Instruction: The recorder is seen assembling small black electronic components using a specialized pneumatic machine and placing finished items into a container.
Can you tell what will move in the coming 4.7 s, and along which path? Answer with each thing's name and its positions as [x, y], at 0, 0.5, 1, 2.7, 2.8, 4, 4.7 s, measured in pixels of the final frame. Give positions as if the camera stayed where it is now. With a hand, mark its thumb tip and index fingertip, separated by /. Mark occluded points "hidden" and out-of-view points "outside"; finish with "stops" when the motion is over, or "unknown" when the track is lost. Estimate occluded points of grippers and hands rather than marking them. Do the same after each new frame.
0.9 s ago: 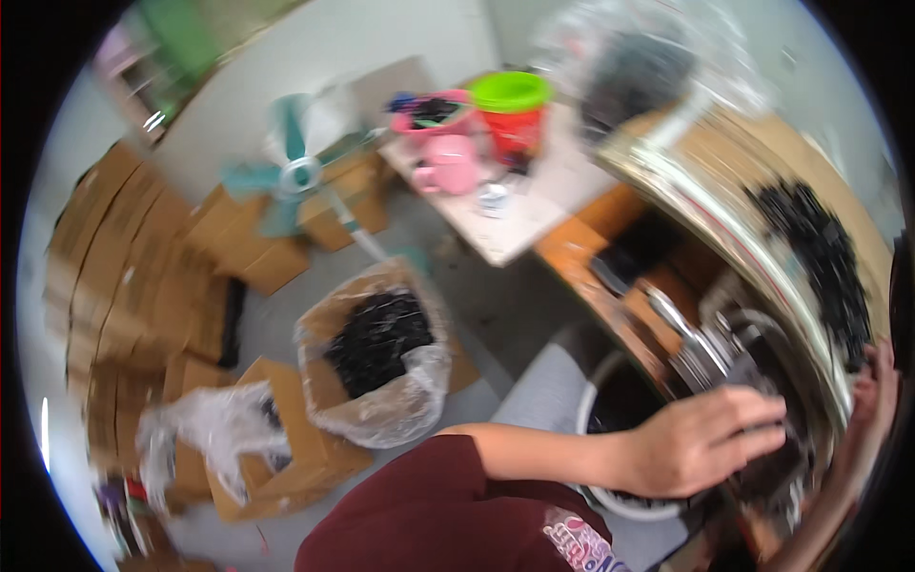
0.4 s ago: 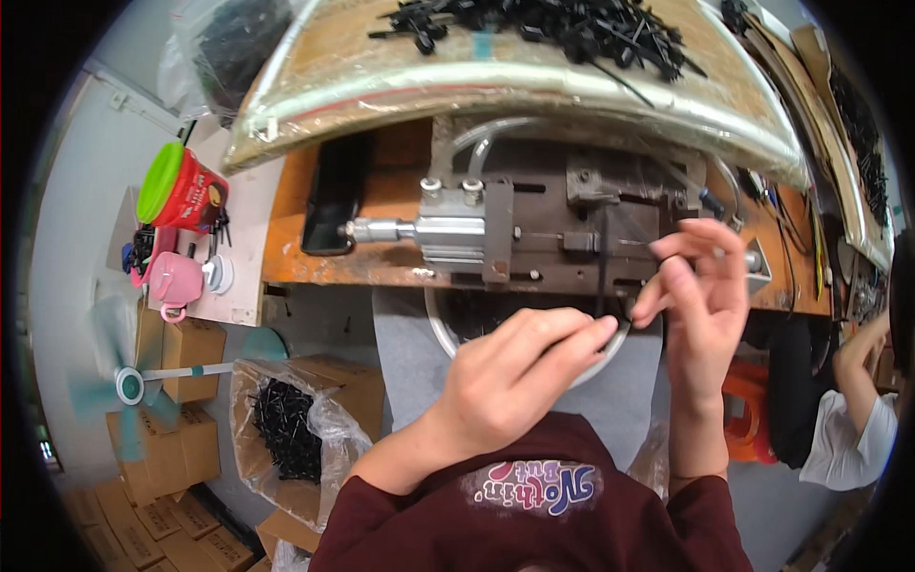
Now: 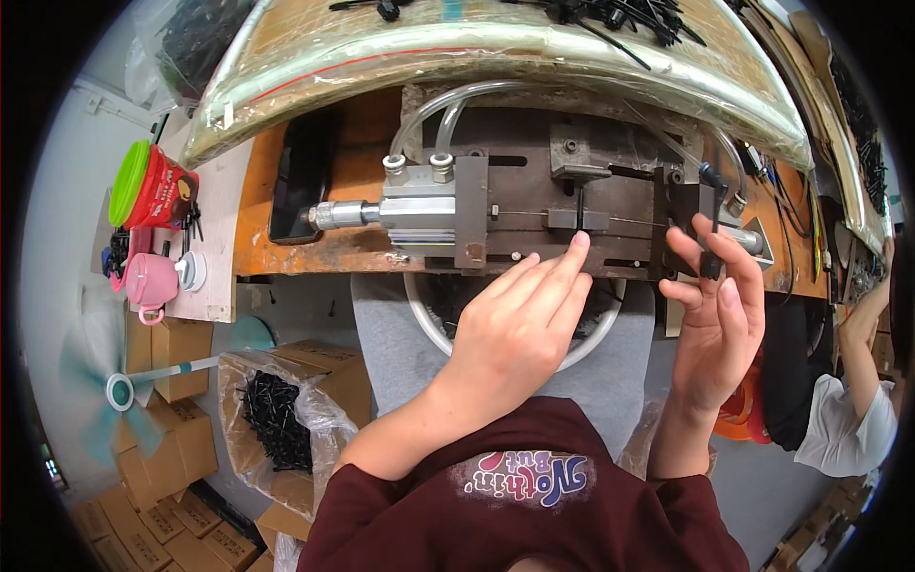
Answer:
black long-stemmed plastic part: [672, 250] [636, 279] [616, 239] hidden hidden hidden hidden
bunch of black plastic parts: hidden hidden hidden [650, 16] [647, 14] [633, 371] [701, 359]
left hand: [573, 305]/[579, 278] [569, 300]/[576, 274] [560, 325]/[569, 299] [541, 399]/[555, 362] [543, 400]/[556, 363] [582, 333]/[582, 274] [570, 305]/[579, 278]
right hand: [713, 277]/[715, 232] [618, 315]/[640, 284] [603, 311]/[614, 288] [647, 17]/outside [644, 19]/outside [600, 336]/[603, 295] [666, 322]/[678, 298]

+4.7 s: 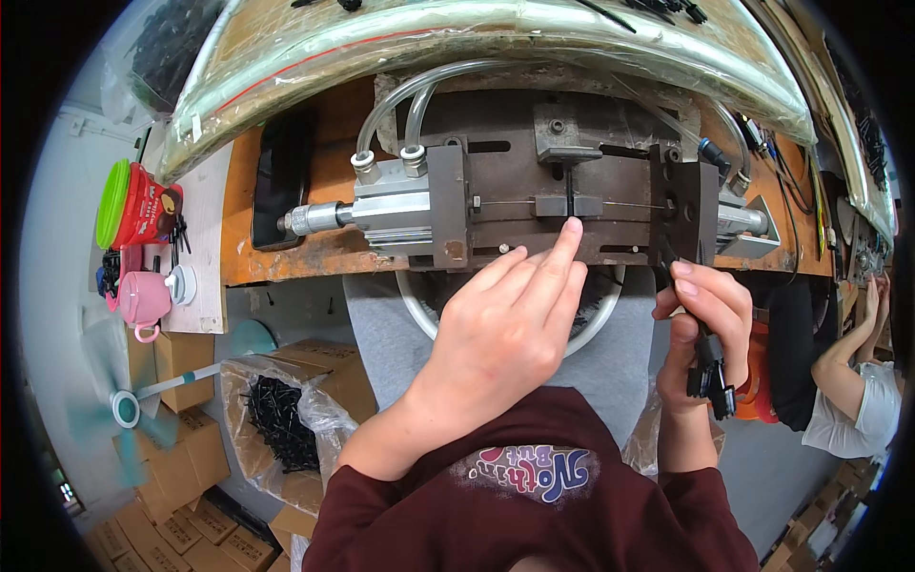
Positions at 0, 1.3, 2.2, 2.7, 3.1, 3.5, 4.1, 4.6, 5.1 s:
bunch of black plastic parts: [706, 355] [699, 353] [678, 339] [659, 356] [686, 345] [687, 333] [688, 329] [645, 300] [573, 232]
black long-stemmed plastic part: hidden hidden hidden [595, 266] [572, 195] [571, 193] hidden hidden hidden
black long-stemmed plastic part: hidden hidden hidden hidden hidden hidden [570, 205] [572, 193] [544, 317]
left hand: [564, 297]/[573, 268] [567, 299]/[579, 270] [573, 299]/[577, 262] [571, 335]/[591, 308] [563, 290]/[573, 261] [564, 292]/[569, 259] [561, 302]/[575, 271] [558, 293]/[571, 263] [524, 395]/[528, 350]
right hand: [667, 315]/[680, 288] [651, 297]/[678, 281] [655, 303]/[667, 268] [651, 280]/[657, 248] [665, 294]/[694, 301] [674, 304]/[682, 299] [651, 289]/[679, 248] [604, 334]/[636, 310] [572, 296]/[579, 273]

